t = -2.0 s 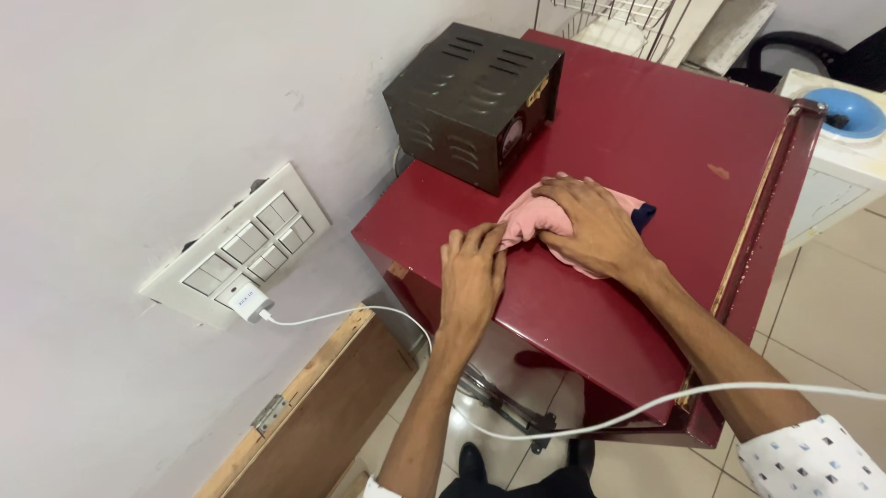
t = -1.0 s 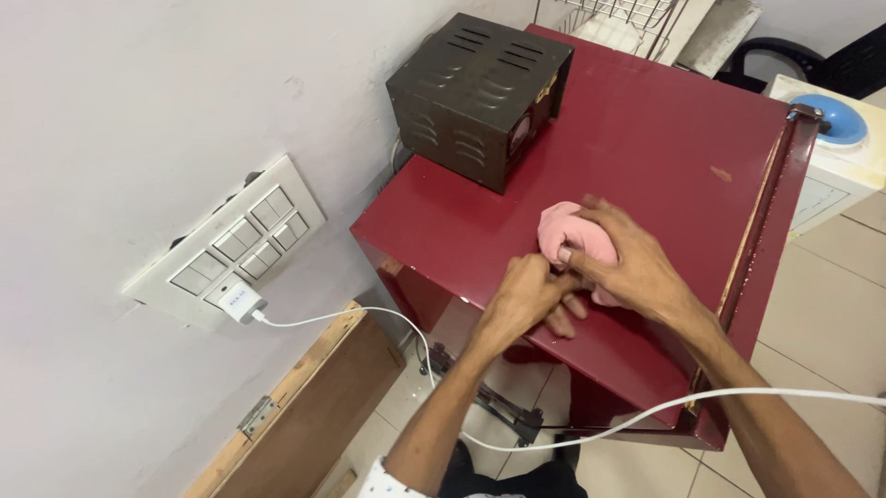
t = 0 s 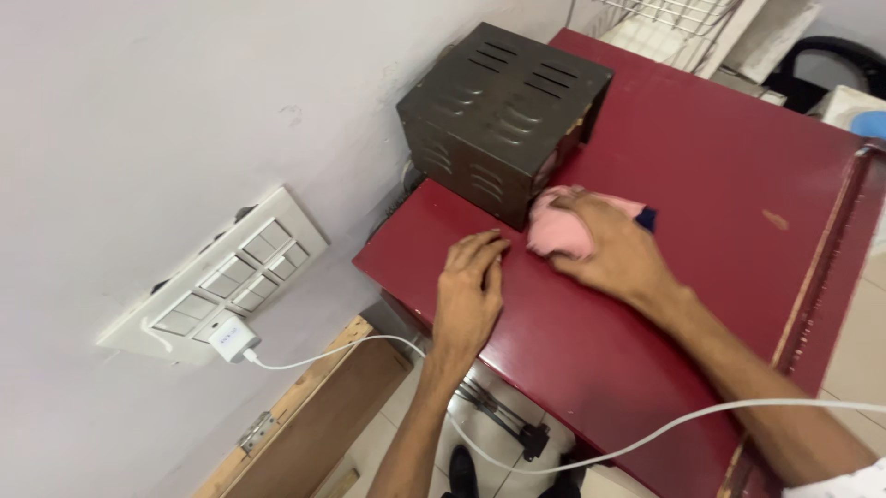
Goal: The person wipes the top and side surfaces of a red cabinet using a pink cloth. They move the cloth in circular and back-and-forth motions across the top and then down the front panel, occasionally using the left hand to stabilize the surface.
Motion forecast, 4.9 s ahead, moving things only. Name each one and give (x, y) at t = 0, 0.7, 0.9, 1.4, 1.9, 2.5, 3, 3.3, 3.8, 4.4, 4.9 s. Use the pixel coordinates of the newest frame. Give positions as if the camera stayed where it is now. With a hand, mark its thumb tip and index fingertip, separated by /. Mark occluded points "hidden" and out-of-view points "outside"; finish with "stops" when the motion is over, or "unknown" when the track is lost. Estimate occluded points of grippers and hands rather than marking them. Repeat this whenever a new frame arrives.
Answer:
pink cloth with navy cuff: (568, 224) (570, 268) (553, 296) (425, 212) (456, 260) (414, 206) (432, 240) (416, 217) (446, 255) (405, 215) (447, 269)
left hand: (495, 257)/(503, 240) (490, 245)/(494, 226) (449, 240)/(449, 212) (391, 250)/(367, 216) (405, 258)/(400, 215) (405, 267)/(375, 210) (408, 264)/(397, 217) (402, 262)/(379, 210) (410, 273)/(402, 222) (387, 265)/(343, 239) (385, 266)/(350, 258)
right hand: (557, 261)/(560, 199) (559, 305)/(560, 241) (543, 342)/(538, 268) (423, 249)/(427, 192) (444, 292)/(452, 231) (412, 239)/(419, 189) (426, 277)/(436, 218) (409, 254)/(412, 199) (441, 289)/(453, 232) (398, 249)/(408, 195) (442, 307)/(444, 242)

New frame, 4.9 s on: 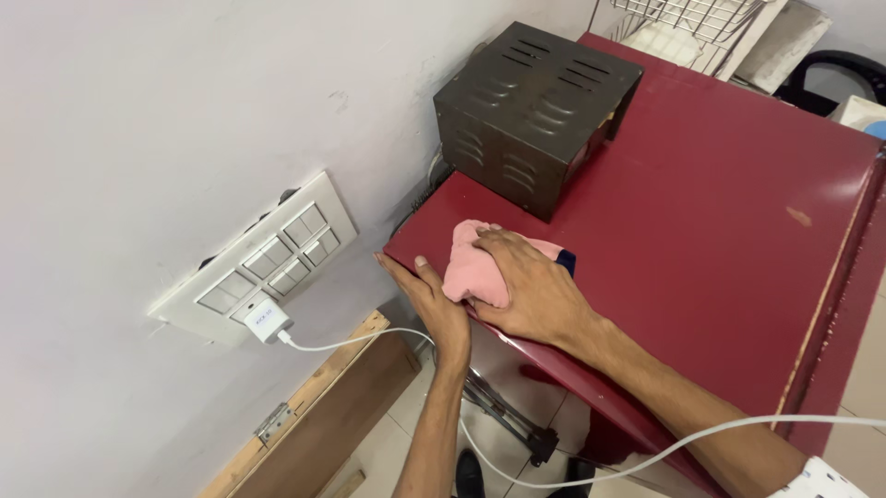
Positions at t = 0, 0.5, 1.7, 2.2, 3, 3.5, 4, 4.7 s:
pink cloth with navy cuff: (482, 266) (413, 207) (420, 211) (588, 283) (712, 253) (672, 382) (743, 176) (766, 240)
left hand: (418, 262)/(381, 255) (415, 268)/(388, 253) (395, 275)/(372, 251) (524, 250)/(499, 209) (565, 288)/(548, 247) (579, 299)/(579, 254) (633, 276)/(613, 231) (644, 266)/(631, 225)
right hand: (476, 304)/(479, 239) (405, 239)/(418, 183) (417, 245)/(418, 197) (590, 326)/(590, 256) (698, 297)/(701, 228) (673, 432)/(649, 347) (730, 209)/(750, 150) (771, 286)/(750, 218)

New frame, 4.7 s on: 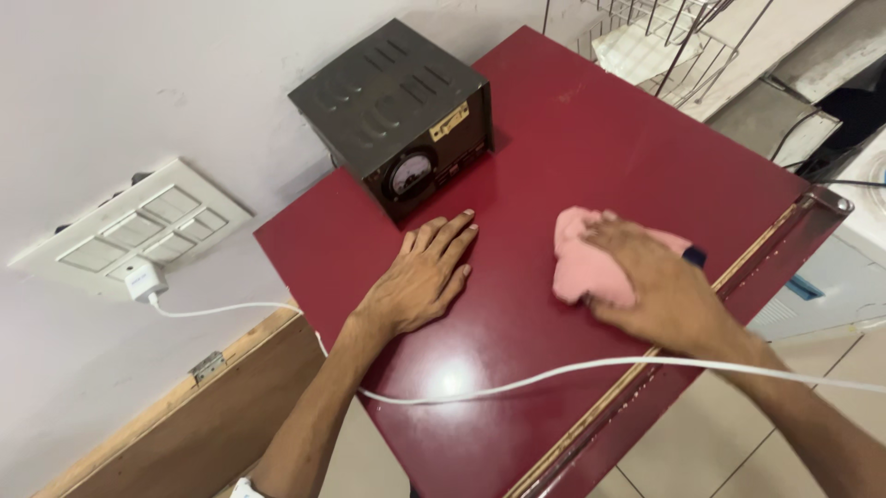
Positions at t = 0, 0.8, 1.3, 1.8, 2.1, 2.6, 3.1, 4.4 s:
pink cloth with navy cuff: (595, 260) (463, 84) (526, 59) (674, 120) (670, 186) (569, 192) (501, 173) (393, 280)
left hand: (465, 269)/(468, 226) (464, 274)/(467, 232) (466, 269)/(469, 228) (471, 260)/(473, 218) (473, 254)/(474, 213) (424, 263)/(435, 230) (414, 259)/(424, 230) (312, 238)/(319, 202)
right hand: (591, 309)/(583, 235) (450, 108)/(456, 71) (515, 86)/(533, 47) (654, 147)/(688, 100) (645, 219)/(689, 159) (544, 224)/(575, 164) (483, 209)/(507, 151) (380, 321)/(387, 248)

